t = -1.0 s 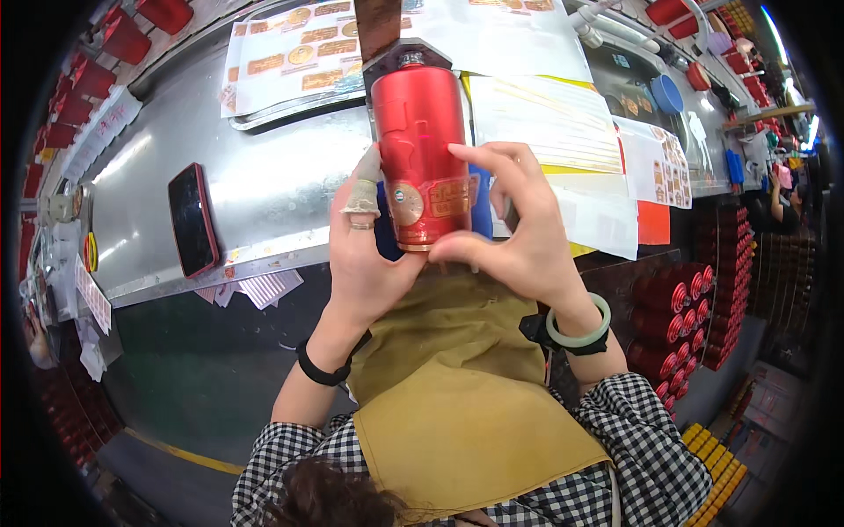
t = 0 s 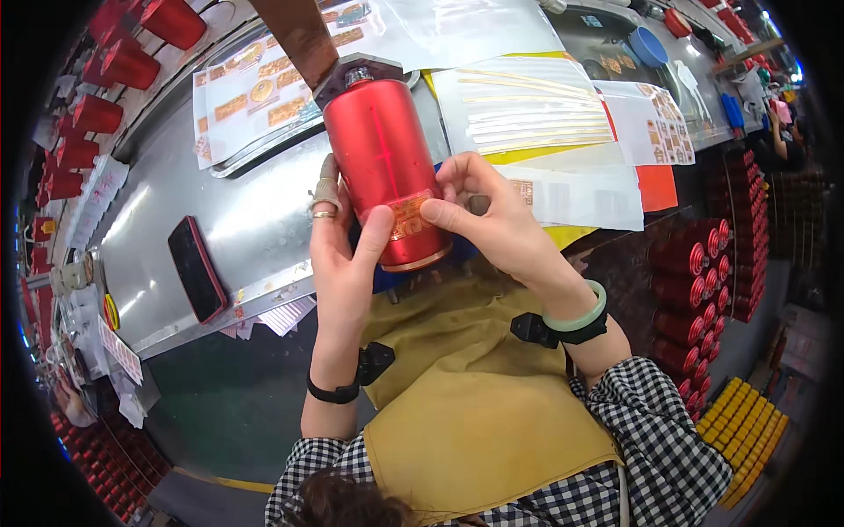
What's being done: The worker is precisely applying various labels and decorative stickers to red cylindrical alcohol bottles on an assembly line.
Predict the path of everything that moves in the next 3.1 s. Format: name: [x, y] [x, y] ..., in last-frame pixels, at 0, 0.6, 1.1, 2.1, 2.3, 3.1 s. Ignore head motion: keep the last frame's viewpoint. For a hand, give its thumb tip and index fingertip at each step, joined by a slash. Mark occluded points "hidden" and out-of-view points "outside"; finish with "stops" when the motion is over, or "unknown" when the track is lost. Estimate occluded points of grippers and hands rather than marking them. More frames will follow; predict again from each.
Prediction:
dark flat scraper card: [477, 204] [476, 201] [478, 186] [477, 185] [484, 184] [496, 192]
left hand: [383, 207]/[340, 156] [415, 213]/[343, 153] [416, 208]/[344, 150] [383, 207]/[334, 156] [423, 264]/[348, 173] [413, 261]/[346, 172]
right hand: [420, 209]/[435, 184] [419, 206]/[432, 186] [476, 172]/[465, 151] [481, 158]/[463, 145] [473, 164]/[463, 145] [447, 204]/[449, 162]

